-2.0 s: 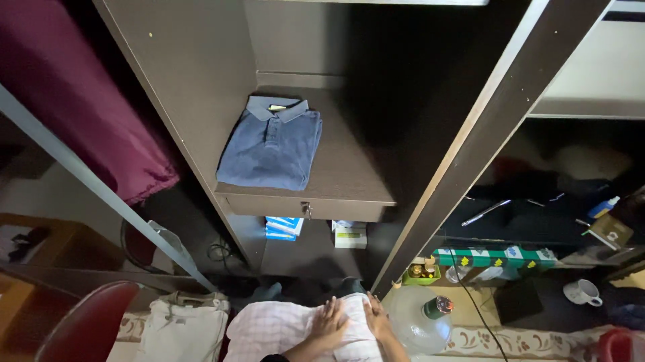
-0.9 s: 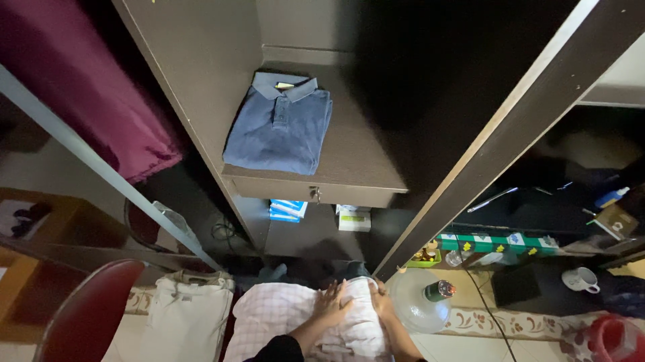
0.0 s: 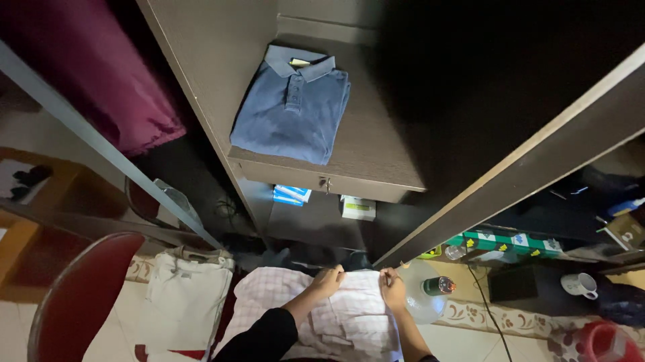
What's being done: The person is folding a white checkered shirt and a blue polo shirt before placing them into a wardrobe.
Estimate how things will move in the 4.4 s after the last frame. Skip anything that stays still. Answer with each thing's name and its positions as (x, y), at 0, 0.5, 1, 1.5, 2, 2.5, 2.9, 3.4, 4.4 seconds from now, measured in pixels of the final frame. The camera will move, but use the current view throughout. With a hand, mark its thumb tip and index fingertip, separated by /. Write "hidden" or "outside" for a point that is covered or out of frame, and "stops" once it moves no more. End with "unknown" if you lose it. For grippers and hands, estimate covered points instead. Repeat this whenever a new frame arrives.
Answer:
white checkered shirt: (312, 315) (306, 317) (307, 313) (312, 306) (308, 302) (310, 302) (310, 303) (311, 303) (308, 309)
left hand: (348, 271)/(345, 270) (345, 278)/(341, 266) (361, 296)/(354, 274) (363, 290)/(360, 269) (363, 293)/(348, 266) (363, 292)/(348, 265) (363, 292)/(347, 265) (380, 336)/(382, 304) (359, 337)/(355, 332)
right hand: (381, 271)/(382, 271) (379, 277)/(382, 270) (366, 276)/(370, 263) (363, 285)/(365, 264) (368, 261)/(377, 256) (371, 267)/(383, 257) (377, 309)/(379, 288) (394, 317)/(397, 307) (402, 340)/(403, 336)

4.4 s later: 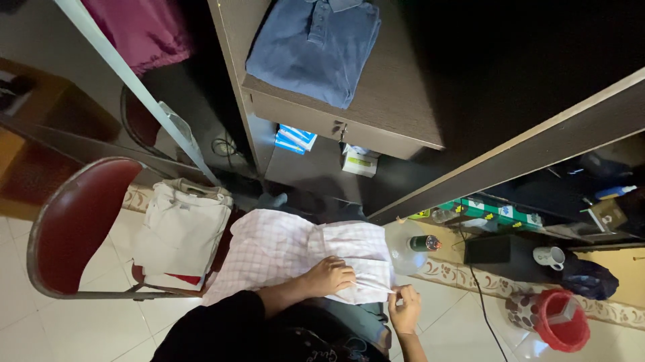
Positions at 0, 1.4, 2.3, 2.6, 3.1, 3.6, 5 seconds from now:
white checkered shirt: (304, 257) (302, 259) (297, 256) (302, 260) (301, 261) (297, 260) (310, 244)
left hand: (354, 288)/(351, 283) (358, 246)/(357, 228) (343, 239)/(340, 227) (336, 230)/(334, 230) (343, 234)/(337, 229) (370, 257)/(370, 239) (371, 265)/(371, 238)
right hand: (391, 293)/(392, 290) (357, 237)/(365, 220) (357, 227)/(360, 219) (375, 231)/(372, 231) (389, 238)/(391, 234) (366, 247)/(372, 232) (389, 255)/(387, 248)

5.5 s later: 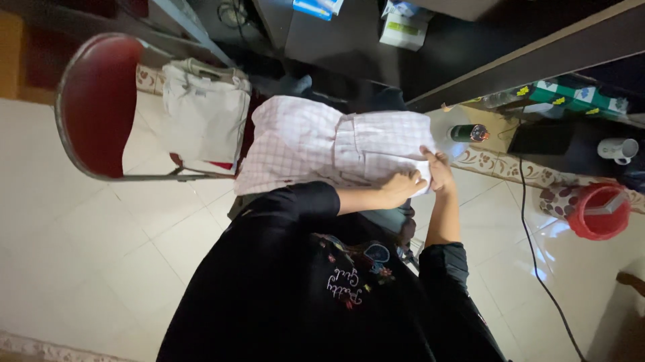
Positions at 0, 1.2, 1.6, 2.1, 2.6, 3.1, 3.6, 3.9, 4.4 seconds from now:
white checkered shirt: (335, 147) (390, 168) (382, 162) (354, 151) (333, 137) (327, 134) (331, 132) (336, 127) (332, 122)
left hand: (411, 195)/(424, 182) (492, 253)/(526, 229) (479, 244)/(509, 213) (401, 208)/(396, 158) (320, 160)/(307, 121) (268, 131)/(275, 133) (252, 114)/(269, 116) (284, 132)/(281, 122) (291, 147)/(270, 123)
right hand: (421, 149)/(418, 147) (532, 189)/(530, 193) (526, 130)/(511, 131) (450, 86)/(450, 90) (352, 54)/(357, 63) (341, 86)/(340, 62) (385, 131)/(389, 135) (387, 123)/(388, 115) (395, 128)/(412, 116)

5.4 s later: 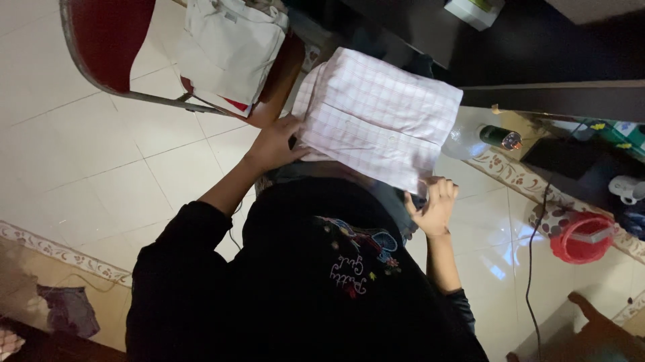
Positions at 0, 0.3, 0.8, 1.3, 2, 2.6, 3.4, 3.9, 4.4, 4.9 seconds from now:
white checkered shirt: (377, 119) (378, 115) (384, 110) (382, 116) (375, 121) (373, 123) (371, 136) stops
left hand: (309, 151)/(307, 129) (304, 149)/(294, 136) (303, 138)/(298, 132) (307, 128)/(301, 129) (301, 143)/(289, 135) (350, 134)/(349, 102) (352, 55)/(345, 58) (356, 75)/(343, 61) (350, 65)/(345, 68) (348, 58)/(343, 55)
right hand: (408, 191)/(420, 179) (341, 152)/(343, 138) (318, 129)/(315, 122) (315, 147)/(313, 140) (404, 190)/(413, 181) (383, 148)/(397, 128) (447, 104)/(447, 98) (450, 107)/(451, 103) (448, 109)/(449, 108) (443, 113)/(446, 110)

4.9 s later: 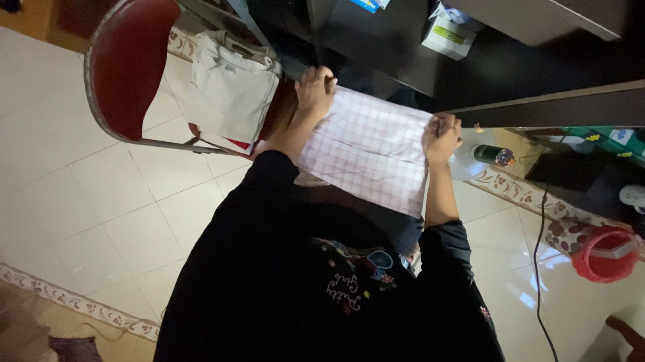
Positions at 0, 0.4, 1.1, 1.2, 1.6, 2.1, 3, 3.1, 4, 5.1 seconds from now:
white checkered shirt: (365, 149) (366, 147) (364, 145) (363, 145) (363, 151) (361, 165) (357, 167) (359, 172) (359, 168) (373, 169)
left hand: (337, 80)/(332, 79) (371, 122)/(370, 97) (332, 97)/(321, 70) (348, 115)/(343, 81) (354, 147)/(352, 120) (346, 141)/(339, 114) (334, 131)/(330, 104) (329, 131)/(326, 105) (311, 160)/(283, 138) (291, 141)/(297, 136)
right hand: (435, 118)/(438, 115) (393, 126)/(407, 106) (423, 132)/(444, 116) (399, 134)/(426, 113) (370, 156)/(381, 131) (394, 157)/(411, 135) (395, 157)/(399, 140) (403, 157)/(415, 141) (347, 185)/(356, 158) (325, 168)/(333, 144)

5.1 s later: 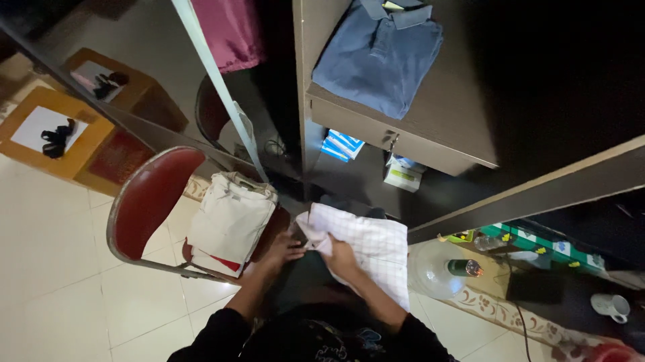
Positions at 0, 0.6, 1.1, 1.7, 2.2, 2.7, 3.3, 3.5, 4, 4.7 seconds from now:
white checkered shirt: (363, 251) (380, 239) (355, 234) (356, 224) (353, 222) (350, 223) (346, 233) (347, 227) (350, 223) (354, 225)
left hand: (289, 231)/(294, 228) (344, 208)/(356, 192) (335, 205)/(341, 203) (326, 204)/(309, 199) (319, 235)/(308, 217) (344, 217)/(339, 195) (349, 203)/(346, 182) (351, 197)/(349, 178) (353, 200)/(347, 184) (334, 191)/(317, 184)
right hand: (320, 252)/(326, 231) (409, 254)/(406, 237) (389, 227)/(391, 209) (387, 236)/(400, 223) (383, 248)/(397, 232) (360, 216)/(373, 198) (358, 213)/(369, 193) (354, 204)/(366, 188) (356, 206)/(353, 197) (380, 223)/(402, 213)

